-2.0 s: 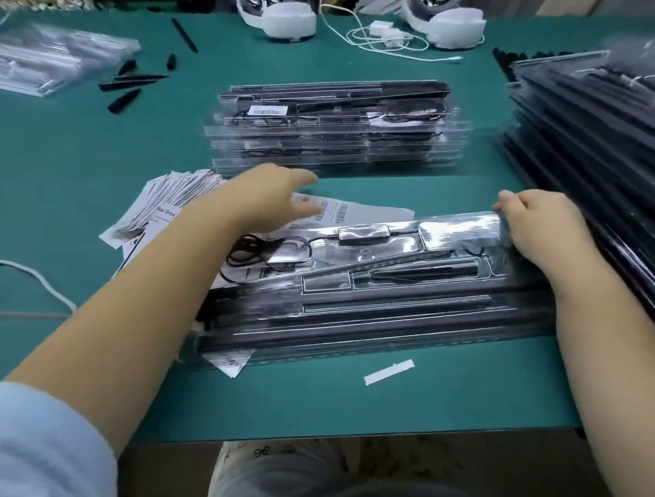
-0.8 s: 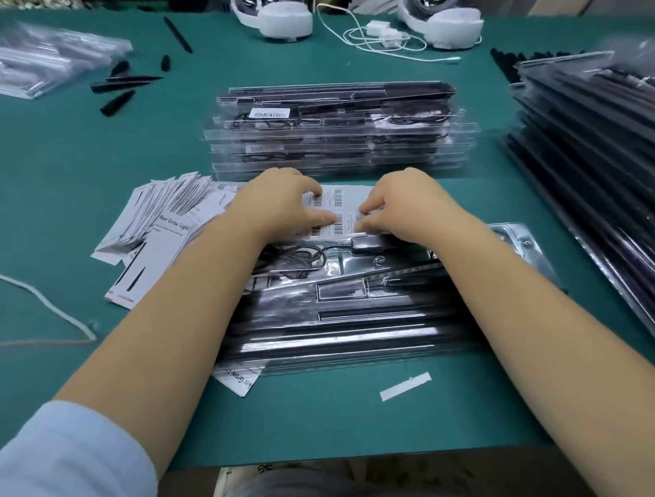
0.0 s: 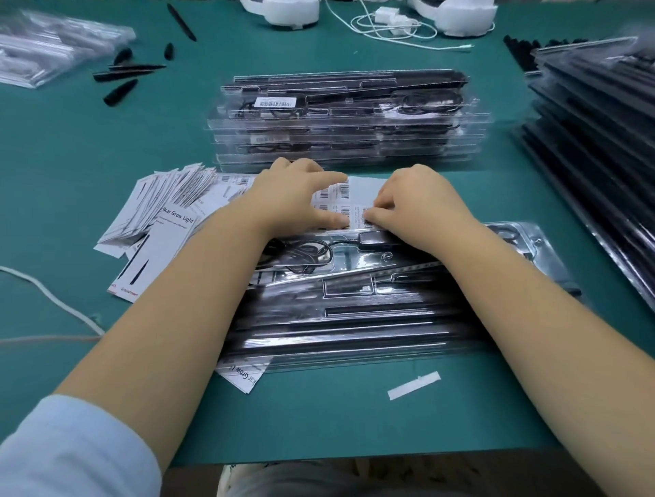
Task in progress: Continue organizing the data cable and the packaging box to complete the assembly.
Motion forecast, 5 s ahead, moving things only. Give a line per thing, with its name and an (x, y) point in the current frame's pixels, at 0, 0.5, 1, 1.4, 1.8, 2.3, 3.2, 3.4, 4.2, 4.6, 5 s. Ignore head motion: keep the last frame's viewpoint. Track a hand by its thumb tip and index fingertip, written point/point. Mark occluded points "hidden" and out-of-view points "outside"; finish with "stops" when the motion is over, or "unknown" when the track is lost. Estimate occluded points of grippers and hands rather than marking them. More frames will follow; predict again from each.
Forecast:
small barcode sticker: hidden hidden hidden hidden hidden (359, 188) (355, 200) (355, 198) (361, 197) (362, 196) (407, 146)
left hand: (349, 217)/(348, 172) (345, 204)/(354, 163) (343, 178)/(354, 179) (340, 178)/(350, 182) (339, 178)/(351, 184) (332, 166)/(346, 175) (349, 173)/(349, 178) (349, 170)/(348, 177) (327, 174)/(351, 174) (326, 176)/(357, 175) (341, 189)/(356, 180)
right hand: (363, 205)/(385, 222) (356, 210)/(365, 171) (356, 199)/(350, 167) (352, 196)/(351, 178) (356, 184)/(356, 183) (354, 181)/(373, 153) (360, 175)/(365, 173) (364, 173)/(373, 176) (368, 169)/(373, 175) (369, 176)/(374, 181) (429, 143)/(432, 151)

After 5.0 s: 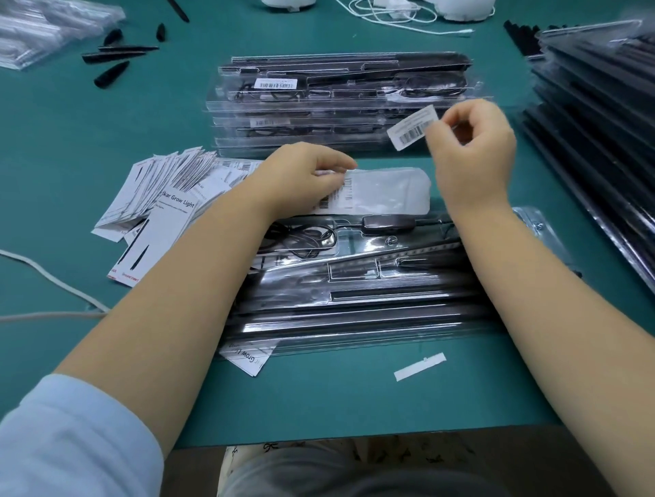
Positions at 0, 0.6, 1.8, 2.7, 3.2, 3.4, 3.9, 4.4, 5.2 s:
clear blister pack with black grow light: (386, 277) (386, 277) (386, 277) (386, 277) (386, 277) (386, 277) (386, 277) (386, 269) (397, 76)
barcode label sheet: (338, 197) (320, 168) (316, 181) stops
small barcode sticker: (412, 128) (447, 106) (500, 209) (487, 224) (488, 224) (478, 224) hidden hidden (246, 6)
left hand: (344, 173)/(359, 164) (358, 196)/(355, 174) (361, 181)/(359, 187) (460, 209)/(446, 210) (455, 211)/(448, 210) (437, 192)/(444, 199) (445, 196)/(423, 203) (478, 211)/(426, 209) (275, 49)/(276, 47)
right hand: (435, 125)/(438, 133) (455, 115)/(461, 115) (486, 198)/(488, 211) (469, 212)/(488, 220) (485, 201)/(505, 180) (463, 194)/(480, 160) (446, 222)/(447, 174) (634, 130)/(553, 138) (609, 124)/(501, 156)

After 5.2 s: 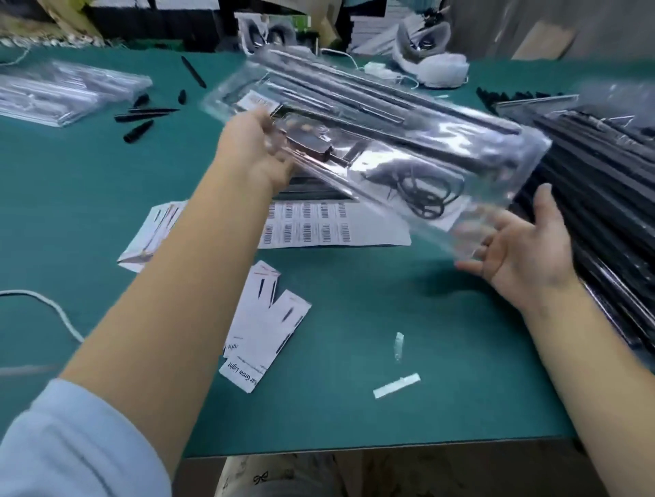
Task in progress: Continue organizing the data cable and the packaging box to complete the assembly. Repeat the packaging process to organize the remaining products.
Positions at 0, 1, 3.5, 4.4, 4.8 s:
clear blister pack with black grow light: (374, 143) (348, 102) (338, 131) stops
small barcode sticker: (257, 102) (276, 108) (281, 132) stops
clear blister pack with black grow light: hidden hidden (455, 131) (390, 229) (362, 230)
black USB cable: hidden hidden (446, 264) (249, 316) (221, 289)
left hand: (278, 122)/(279, 121) (220, 115)/(215, 119) (413, 189)/(414, 197) (262, 206)/(279, 203) (246, 222)/(239, 194)
right hand: (543, 181)/(462, 204) (476, 99)/(472, 111) (441, 211)/(435, 218) (494, 206)/(500, 205) (492, 229)/(513, 207)

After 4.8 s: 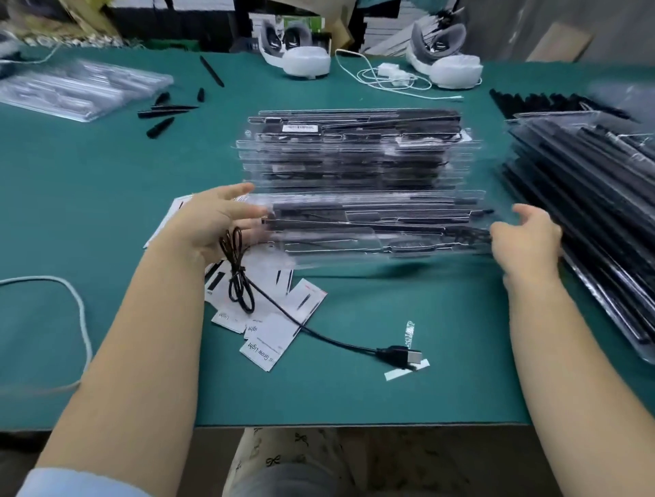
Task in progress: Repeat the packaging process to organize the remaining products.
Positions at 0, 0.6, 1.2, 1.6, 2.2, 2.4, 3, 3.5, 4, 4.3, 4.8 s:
clear blister pack with black grow light: (374, 225) (399, 218) (410, 220) stops
black USB cable: (239, 277) (266, 261) (266, 260) (265, 255) (328, 280) (369, 298) (312, 213) (334, 227) (363, 215) (396, 214) (403, 218)
left hand: (266, 213)/(258, 186) (284, 172)/(281, 170) (283, 256)/(258, 251) (277, 234)/(262, 246) (333, 287)/(320, 286) (375, 316)/(374, 319) (344, 188)/(334, 196) (359, 199)/(374, 204) (374, 172)/(387, 205) (407, 203)/(408, 233) (411, 220)/(396, 236)
right hand: (503, 226)/(524, 205) (381, 254)/(387, 215) (376, 247)/(370, 229) (386, 236)/(373, 233) (382, 236)/(375, 235) (382, 236)/(375, 234) (425, 213)/(412, 208) (385, 244)/(371, 224) (394, 224)/(391, 221) (407, 198)/(408, 199) (408, 190)/(409, 200)

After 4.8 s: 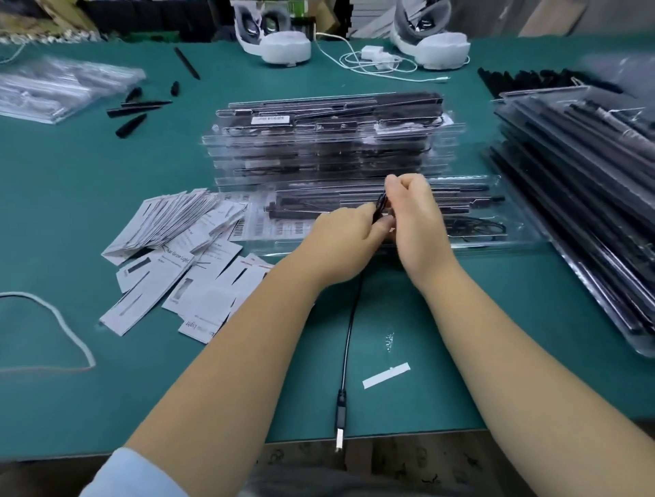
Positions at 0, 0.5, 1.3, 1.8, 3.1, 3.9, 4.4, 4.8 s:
black USB cable: (380, 212) (386, 238) (400, 227) (395, 242) (345, 215) (351, 194) (352, 196) (359, 201)
left hand: (388, 214)/(375, 231) (338, 255)/(368, 220) (392, 234)/(377, 259) (384, 245)/(365, 254) (354, 174)/(361, 208) (370, 175)/(372, 191) (365, 177)/(378, 196) (307, 257)/(320, 215)
right hand: (382, 182)/(384, 193) (410, 179)/(398, 176) (419, 173)/(391, 186) (416, 164)/(391, 182) (367, 196)/(381, 197) (352, 227)/(340, 221) (345, 222)/(335, 208) (349, 215)/(347, 219)

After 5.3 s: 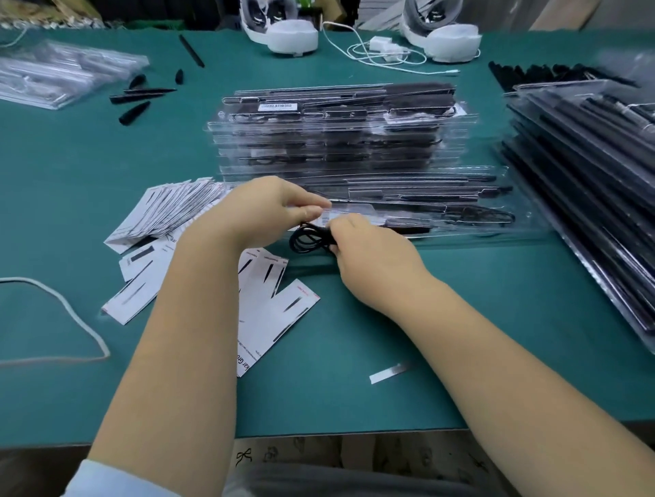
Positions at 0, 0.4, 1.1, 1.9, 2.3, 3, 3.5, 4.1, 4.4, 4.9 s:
black USB cable: (315, 238) (312, 238) (325, 237) (343, 236) (339, 235) (337, 224) (338, 223) (333, 223) (333, 221) (329, 217)
left hand: (320, 204)/(336, 201) (314, 193)/(331, 188) (330, 247)/(343, 220) (324, 232)/(317, 229) (323, 229)/(313, 226) (312, 227)/(300, 235) (307, 222)/(331, 204) (311, 235)/(329, 210) (297, 251)/(316, 210) (313, 259)/(312, 212)
right hand: (337, 238)/(333, 229) (335, 241)/(333, 242) (346, 252)/(335, 261) (333, 240)/(339, 235) (342, 233)/(339, 223) (307, 285)/(314, 230) (303, 279)/(310, 225) (307, 280)/(321, 220) (307, 267)/(323, 220) (309, 265)/(322, 220)

